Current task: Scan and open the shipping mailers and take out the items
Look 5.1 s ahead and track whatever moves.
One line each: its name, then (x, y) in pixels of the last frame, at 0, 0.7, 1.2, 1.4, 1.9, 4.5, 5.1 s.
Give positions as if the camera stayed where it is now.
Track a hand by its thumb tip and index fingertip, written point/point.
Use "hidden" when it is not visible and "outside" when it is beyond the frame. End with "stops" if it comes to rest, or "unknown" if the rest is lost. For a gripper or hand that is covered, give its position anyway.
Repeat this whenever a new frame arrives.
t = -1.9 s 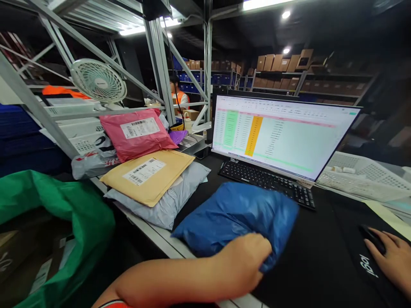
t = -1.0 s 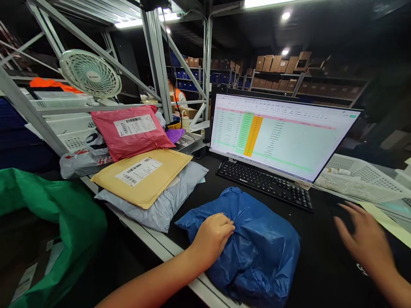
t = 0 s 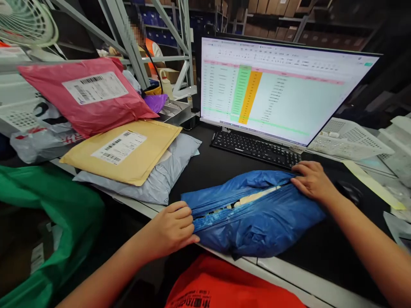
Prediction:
blue plastic mailer: (252, 214) (252, 227) (248, 232) (247, 236) (253, 233) (252, 227) (255, 232)
cream garment with barcode tag: (252, 198) (244, 200) (254, 211) (259, 221) (255, 209) (258, 217) (261, 215)
gray handheld barcode scanner: hidden hidden outside outside outside (326, 249) hidden
left hand: (199, 231)/(184, 235) (227, 226)/(226, 219) (248, 215)/(251, 211) (249, 226)/(246, 225) (254, 231)/(265, 219) (260, 234)/(261, 236) (246, 215)/(251, 210)
right hand: (288, 182)/(290, 185) (264, 207)/(249, 175) (276, 232)/(264, 213) (290, 241)/(279, 233) (322, 225)/(310, 216) (354, 294)/(329, 266) unknown

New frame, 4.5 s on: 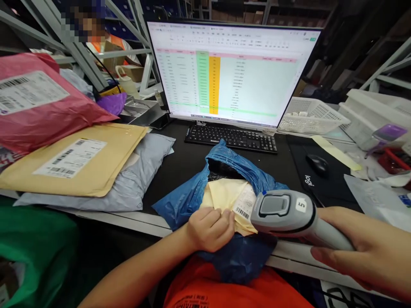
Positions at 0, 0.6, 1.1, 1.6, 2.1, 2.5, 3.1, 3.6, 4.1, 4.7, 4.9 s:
blue plastic mailer: (225, 214) (235, 216) (235, 212) (224, 217) (217, 213) (214, 214) (217, 227) (222, 225) (215, 228) (215, 225) (213, 224)
cream garment with barcode tag: (230, 204) (233, 201) (235, 200) (226, 199) (192, 210) (209, 225) (201, 200) (199, 203) (205, 196) (204, 194) (202, 193)
gray handheld barcode scanner: (299, 218) hidden hidden (377, 202) stops
left hand: (232, 219)/(234, 221) (219, 204)/(224, 199) (218, 220)/(214, 183) (195, 198)/(191, 209) (136, 233)/(135, 237) (169, 249)/(169, 244) (156, 215)/(150, 225) (158, 214)/(148, 225) (159, 201)/(157, 188) (193, 194)/(199, 191) (192, 195)/(199, 190)

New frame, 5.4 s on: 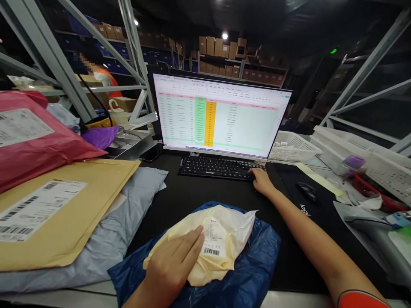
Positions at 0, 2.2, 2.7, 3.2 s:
cream garment with barcode tag: (207, 242) (208, 253) (207, 252) (211, 253)
gray handheld barcode scanner: (371, 229) hidden hidden (291, 215)
left hand: (195, 249)/(204, 237) (213, 297)/(213, 291) (215, 297)/(213, 291) (210, 294)/(213, 285)

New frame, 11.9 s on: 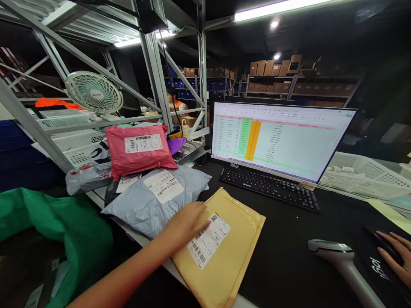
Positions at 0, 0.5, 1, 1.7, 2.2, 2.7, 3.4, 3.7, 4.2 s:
gray handheld barcode scanner: (339, 258) (339, 258) (342, 273) (332, 291) hidden hidden hidden hidden hidden
yellow padded mailer: (218, 246) (220, 257) (244, 256) (243, 256) (242, 270) (237, 265) (239, 264) (238, 263) (240, 267)
black computer mouse: (384, 244) (394, 245) (388, 246) (388, 246) (388, 246) (388, 246) (384, 240) (383, 239) (391, 243)
left hand: (208, 228)/(209, 215) (212, 213)/(205, 218) (222, 219)/(220, 227) (221, 220)/(220, 227) (219, 237)/(207, 242) (215, 254)/(209, 257) (211, 247)/(204, 259) (210, 252)/(206, 262) (206, 289)/(202, 300)
right hand: (378, 250)/(378, 229) (389, 247)/(392, 236) (334, 296)/(333, 294) outside unknown

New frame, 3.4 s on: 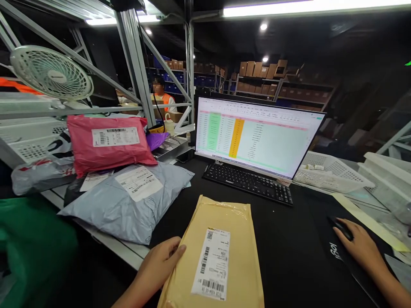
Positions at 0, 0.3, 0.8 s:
left hand: (187, 245)/(180, 258) (186, 250)/(182, 260) (178, 288)/(174, 300)
right hand: (335, 228)/(335, 220) (335, 227)/(335, 220) (348, 230)/(353, 225)

